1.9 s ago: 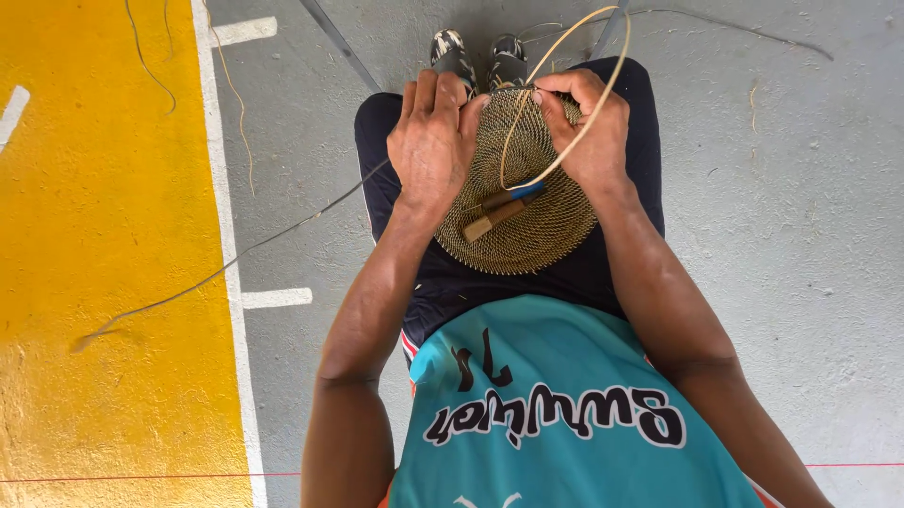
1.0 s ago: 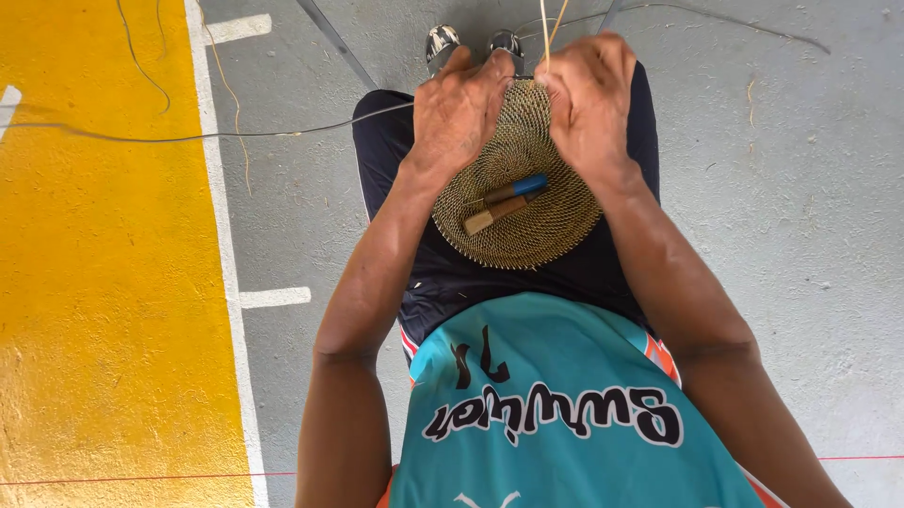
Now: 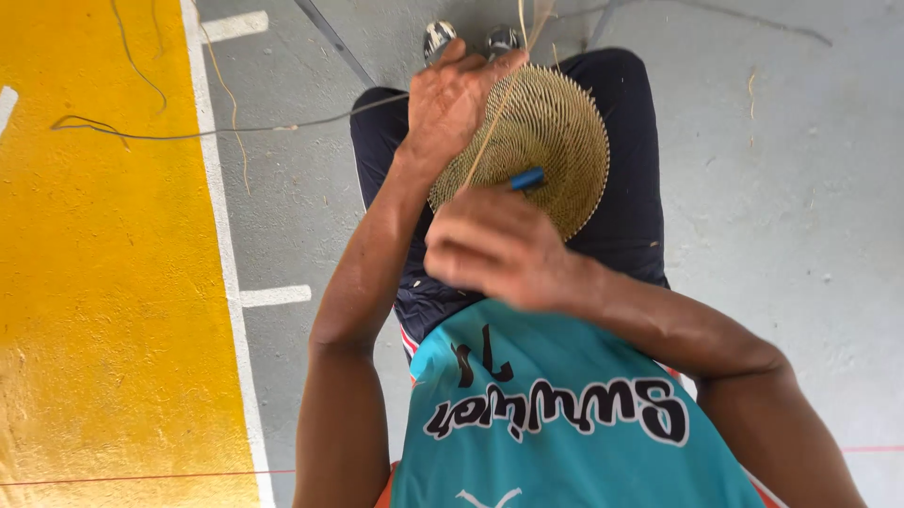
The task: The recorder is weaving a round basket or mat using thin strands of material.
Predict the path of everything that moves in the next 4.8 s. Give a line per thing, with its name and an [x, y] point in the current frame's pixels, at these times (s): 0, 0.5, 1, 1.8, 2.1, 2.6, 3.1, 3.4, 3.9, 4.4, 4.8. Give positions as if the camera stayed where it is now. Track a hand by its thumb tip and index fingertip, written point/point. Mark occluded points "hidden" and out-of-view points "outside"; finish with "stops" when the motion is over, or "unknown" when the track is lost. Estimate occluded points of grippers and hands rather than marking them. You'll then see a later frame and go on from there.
pale weaving strand: [497, 113] [504, 71] [548, 66] [534, 39] [488, 88] [486, 75] [504, 51] [504, 52] [528, 3] [515, 11] [523, 28]
long dark strand: [233, 130] [206, 134] [202, 140] [231, 140] [214, 139] [214, 148] [238, 151] [206, 139] [204, 137] [229, 142] [211, 136]
left hand: [480, 75]/[517, 52] [477, 72]/[505, 36] [491, 66]/[498, 37] [493, 66]/[492, 60] [490, 64]/[489, 56] [499, 67]/[483, 59] [489, 74]/[494, 51] [492, 75]/[496, 51] [487, 71]/[499, 59] [486, 66]/[509, 37] [479, 59]/[500, 38]
right hand: [447, 260]/[435, 252] [519, 35]/[516, 28] [518, 44]/[523, 38] [531, 88]/[531, 77] [506, 140]/[502, 152] [491, 160]/[482, 156] [507, 108]/[512, 78] [515, 72]/[512, 68] [522, 32]/[519, 35] [513, 71]/[517, 62] [441, 247]/[444, 242]

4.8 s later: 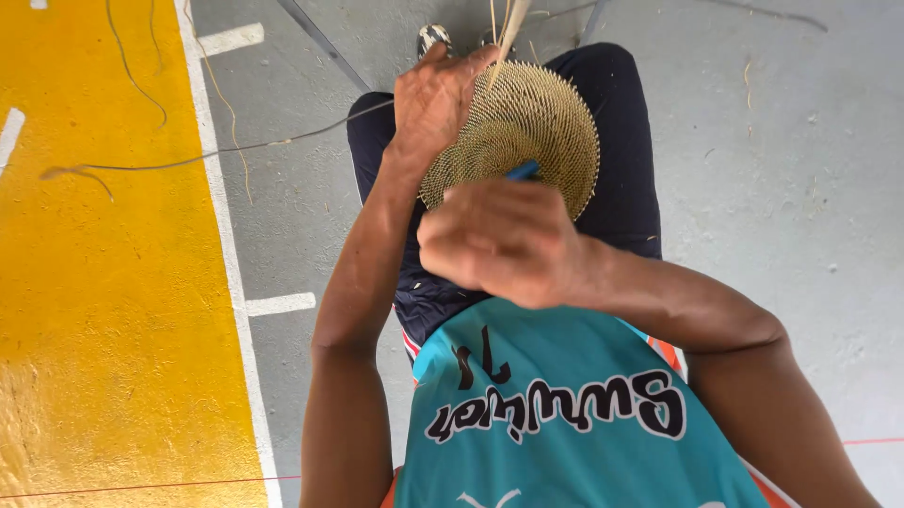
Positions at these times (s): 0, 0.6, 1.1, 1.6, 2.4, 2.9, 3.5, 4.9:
pale weaving strand: [508, 40] [539, 43] [477, 75] [533, 57] [527, 66] [517, 44] [508, 66] [500, 25]
long dark strand: [219, 152] [228, 158] [222, 153] [231, 164] [213, 169] [219, 173] [233, 180] [227, 169]
left hand: [475, 70]/[495, 49] [481, 84]/[503, 57] [478, 91]/[495, 71] [493, 79]/[502, 42] [490, 82]/[492, 57] [485, 79]/[480, 74] [486, 77]/[474, 82] [478, 82]/[495, 58]
right hand: [437, 253]/[439, 248] [494, 122]/[496, 98] [488, 40]/[468, 27] [512, 35]/[517, 35] [502, 65]/[501, 28] [524, 85]/[526, 66] [494, 122]/[490, 115] [521, 48]/[522, 46]

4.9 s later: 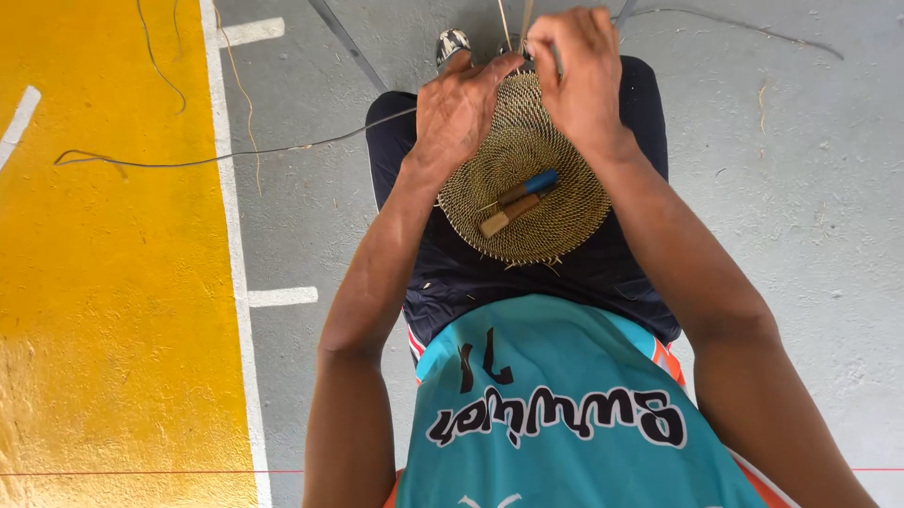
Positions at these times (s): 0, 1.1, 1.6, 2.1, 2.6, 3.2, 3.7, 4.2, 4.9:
pale weaving strand: [520, 23] [510, 23] [507, 20] [531, 27] [508, 53] [527, 119] [558, 77] [567, 82] [545, 76]
long dark strand: [237, 154] [221, 136] [225, 141] [241, 153] [233, 166] [275, 194] [258, 191] [240, 189] [253, 176]
left hand: [494, 79]/[512, 55] [499, 78]/[511, 41] [497, 73]/[508, 35] [496, 80]/[509, 38] [488, 78]/[498, 22] [498, 89]/[488, 52] [495, 83]/[489, 65] [498, 87]/[492, 69] [500, 85]/[496, 75]
right hand: [540, 47]/[541, 45] [520, 81]/[526, 75] [518, 80]/[524, 69] [508, 82]/[513, 79] [458, 189]/[453, 180] [509, 109]/[508, 99] [522, 39]/[530, 37] [523, 41]/[529, 36] [516, 66]/[518, 39]

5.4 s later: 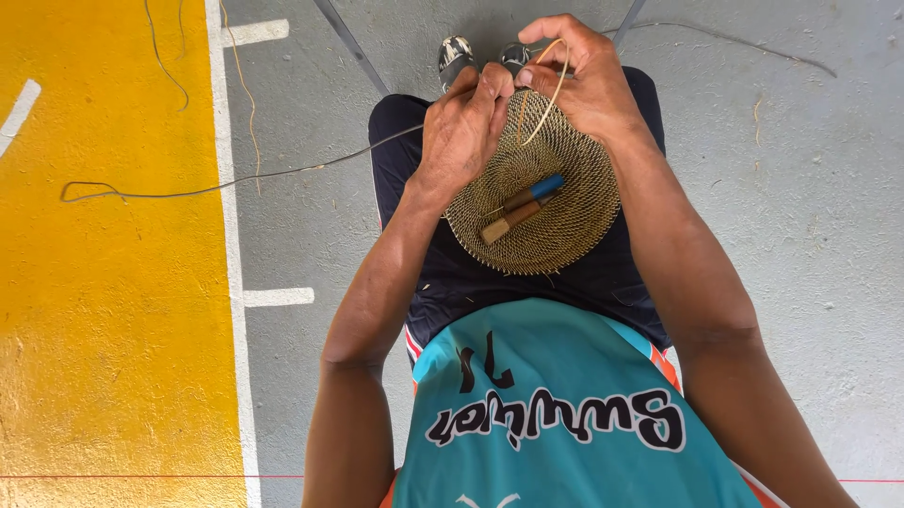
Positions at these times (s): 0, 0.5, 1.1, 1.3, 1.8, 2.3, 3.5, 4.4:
pale weaving strand: [559, 82] [558, 85] [548, 91] [535, 95] [523, 58] [481, 136] [523, 60] [585, 88]
long dark strand: [243, 178] [237, 178] [238, 176] [235, 175] [256, 184] [248, 184] [246, 165] [239, 254]
left hand: [502, 95]/[501, 86] [504, 96]/[503, 87] [506, 97]/[506, 80] [501, 92]/[501, 81] [500, 91]/[493, 87] [495, 88]/[482, 85] [493, 92]/[492, 83] [505, 108]/[471, 100]
right hand: [518, 75]/[523, 38] [519, 82]/[527, 80] [519, 79]/[523, 84] [519, 79]/[524, 73] [518, 117]/[516, 117] [491, 195]/[487, 193] [498, 165]/[508, 162] [553, 99]/[559, 91]

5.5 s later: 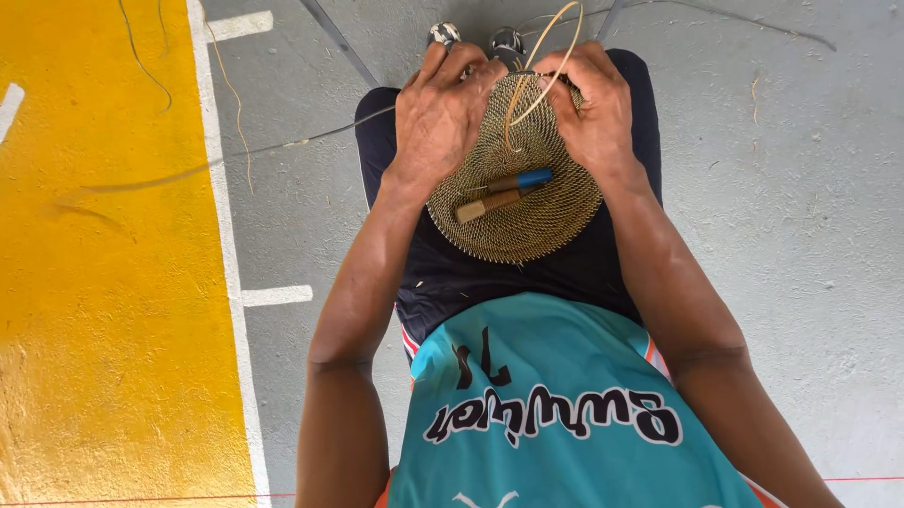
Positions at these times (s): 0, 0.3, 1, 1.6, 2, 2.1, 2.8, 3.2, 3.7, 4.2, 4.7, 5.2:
pale weaving strand: [565, 59] [565, 57] [547, 52] [539, 60] [526, 70] [504, 75] [541, 75] [535, 29] [513, 41] [468, 119] [547, 81] [545, 83]
long dark strand: [226, 158] [204, 75] [202, 114] [211, 147] [266, 164] [253, 160] [200, 160] [211, 162] [247, 169] [255, 170] [270, 178] [247, 176]
left hand: [491, 86]/[499, 70] [480, 65]/[490, 66] [492, 78]/[503, 66] [490, 79]/[497, 63] [484, 88]/[484, 77] [472, 91]/[474, 80] [484, 96]/[497, 79] [487, 98]/[502, 79] [485, 91]/[515, 62] [473, 103]/[481, 72] [483, 91]/[483, 66] [487, 92]/[485, 70]
right hand: [542, 80]/[538, 69] [543, 80]/[531, 75] [534, 73]/[536, 66] [614, 78]/[608, 73] [624, 103]/[612, 101] [623, 106]/[612, 102] [522, 119]/[516, 95] [521, 59]/[524, 56] [491, 142]/[488, 126] [450, 74]/[453, 39] [515, 47]/[517, 35] [519, 48]/[522, 41]

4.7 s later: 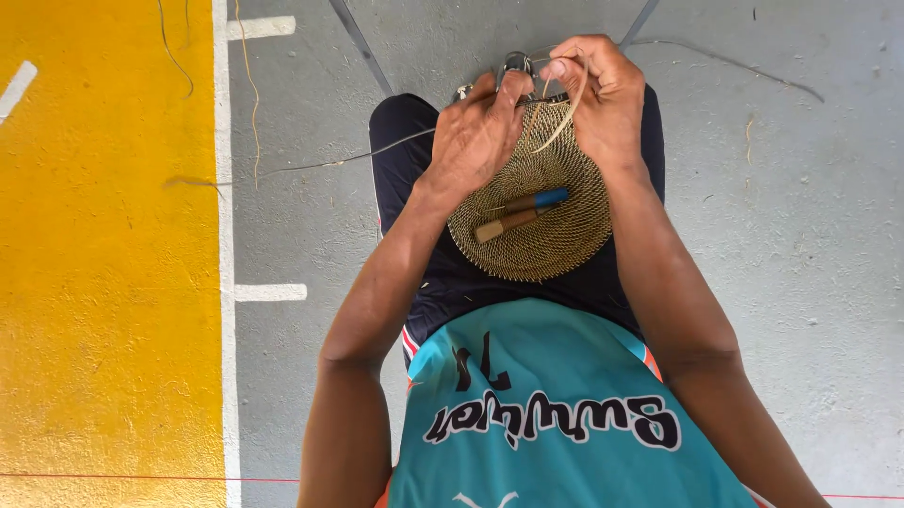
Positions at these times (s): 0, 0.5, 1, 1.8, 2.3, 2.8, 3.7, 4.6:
pale weaving strand: [578, 96] [576, 97] [554, 97] [517, 110] [511, 90] [538, 53] [514, 144] [558, 104]
long dark strand: [297, 168] [275, 163] [250, 157] [245, 158] [269, 169] [290, 162] [244, 154] [241, 153]
left hand: [514, 101]/[518, 77] [518, 103]/[520, 80] [516, 102]/[519, 83] [505, 91]/[501, 90] [516, 103]/[511, 90] [494, 97]/[503, 82] [502, 89]/[503, 84] [507, 101]/[507, 83]
right hand: [550, 62]/[554, 50] [555, 63]/[557, 56] [542, 79]/[549, 49] [512, 167]/[509, 160] [511, 155]/[499, 152] [552, 128]/[548, 112] [476, 247]/[476, 255] [526, 79]/[534, 69]

